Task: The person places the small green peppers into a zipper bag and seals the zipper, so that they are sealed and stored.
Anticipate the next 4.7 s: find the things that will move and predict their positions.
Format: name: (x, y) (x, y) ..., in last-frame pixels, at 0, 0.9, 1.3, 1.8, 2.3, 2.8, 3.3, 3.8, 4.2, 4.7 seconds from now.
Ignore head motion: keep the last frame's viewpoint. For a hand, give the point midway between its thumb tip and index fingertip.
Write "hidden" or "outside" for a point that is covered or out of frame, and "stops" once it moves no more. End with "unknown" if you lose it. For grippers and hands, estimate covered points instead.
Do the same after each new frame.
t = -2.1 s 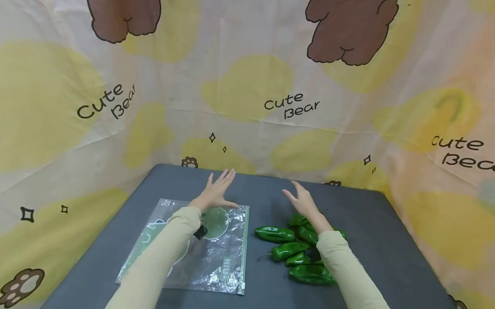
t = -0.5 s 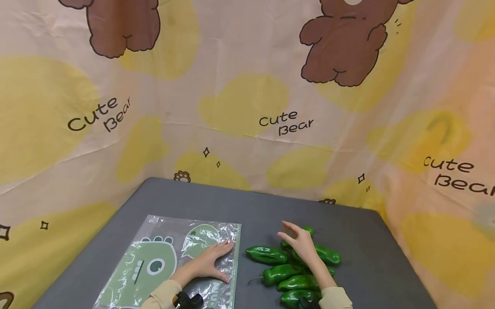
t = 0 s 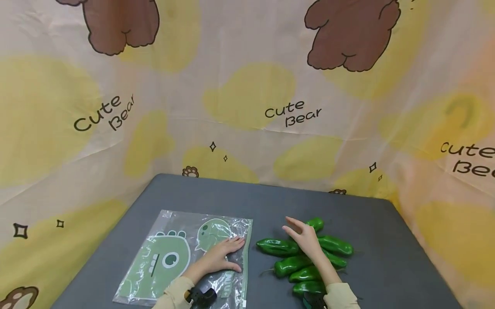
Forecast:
left hand: (240, 256) (239, 251) (239, 250) (239, 251) (239, 250) (239, 250) (237, 248) (234, 243) (226, 238) (219, 232)
right hand: (282, 224) (248, 243) (243, 249) (242, 250) (240, 252) stops

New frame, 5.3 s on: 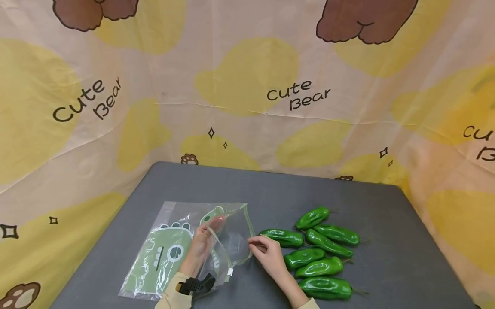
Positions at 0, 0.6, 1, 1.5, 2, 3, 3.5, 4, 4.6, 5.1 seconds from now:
green pepper: (282, 238) (282, 238) (282, 238) (282, 238) (280, 240) (287, 228) (288, 226) (287, 223) (299, 216) (296, 208)
left hand: (213, 223) (207, 221) (204, 223) (208, 223) (206, 225) (205, 222) (203, 221) (205, 223) (208, 224) (201, 225)
right hand: (245, 244) (268, 230) (276, 230) (279, 235) (277, 238) (281, 227) (285, 223) (285, 221) (299, 221) (294, 220)

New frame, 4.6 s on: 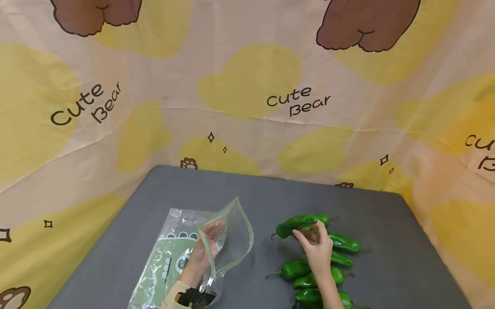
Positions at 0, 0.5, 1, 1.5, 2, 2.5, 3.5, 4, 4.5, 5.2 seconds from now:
green pepper: (295, 225) (291, 223) (280, 235) (279, 237) (266, 243) (255, 251) (252, 256) (246, 257) (243, 260) (233, 257)
left hand: (204, 231) (198, 231) (205, 237) (219, 233) (219, 234) (214, 230) stops
right hand: (297, 228) (292, 227) (282, 237) (279, 239) (269, 242) (258, 250) (257, 255) (254, 254) (255, 252) (252, 256)

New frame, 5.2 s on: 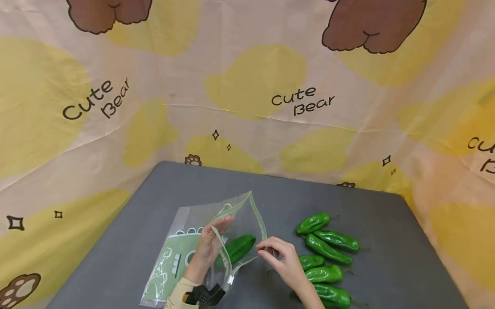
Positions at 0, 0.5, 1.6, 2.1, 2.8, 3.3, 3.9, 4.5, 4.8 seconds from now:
green pepper: (309, 262) (309, 262) (309, 262) (297, 266) (296, 261) (296, 251) (296, 252) (292, 251) (294, 248)
right hand: (255, 251) (263, 243) (294, 265) (296, 267) (294, 263) (296, 255) (293, 247) (289, 245) (291, 241)

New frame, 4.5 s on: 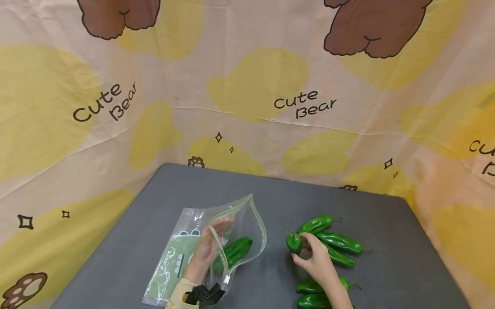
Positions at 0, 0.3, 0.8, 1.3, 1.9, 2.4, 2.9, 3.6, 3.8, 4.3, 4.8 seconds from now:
green pepper: (295, 245) (297, 241) (297, 242) (296, 247) (300, 244) (299, 242) (285, 231) (268, 236) (265, 235) (259, 236) (263, 239)
right hand: (292, 246) (294, 242) (297, 241) (297, 246) (305, 241) (302, 236) (289, 230) (276, 232) (274, 232) (267, 235) (269, 237)

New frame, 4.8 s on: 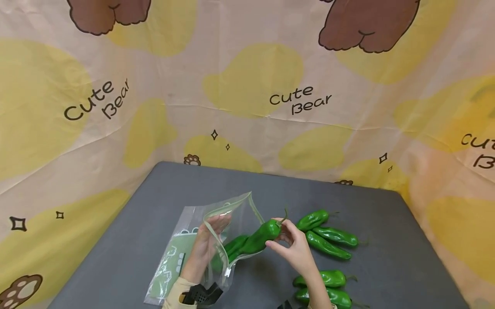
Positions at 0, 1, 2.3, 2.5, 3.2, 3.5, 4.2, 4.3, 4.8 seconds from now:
green pepper: (261, 236) (237, 253) (229, 261) stops
right hand: (266, 234) (266, 232) (299, 241) (307, 247) (315, 261) (318, 275) (318, 291) stops

